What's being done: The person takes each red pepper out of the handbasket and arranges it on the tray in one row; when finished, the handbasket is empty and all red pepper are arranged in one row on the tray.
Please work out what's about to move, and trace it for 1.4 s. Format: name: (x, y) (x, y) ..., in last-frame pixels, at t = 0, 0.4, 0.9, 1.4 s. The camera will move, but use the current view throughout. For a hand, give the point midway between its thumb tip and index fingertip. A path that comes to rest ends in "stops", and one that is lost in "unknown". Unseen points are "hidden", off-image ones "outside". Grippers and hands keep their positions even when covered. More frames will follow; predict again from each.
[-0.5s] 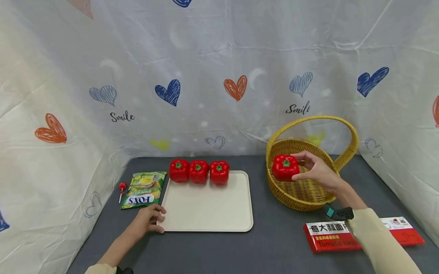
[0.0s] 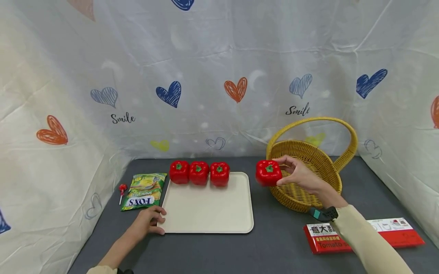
red bell pepper: (269, 173) (255, 176) (240, 176) (242, 176)
right hand: (273, 174) (259, 175) (243, 174) (245, 174)

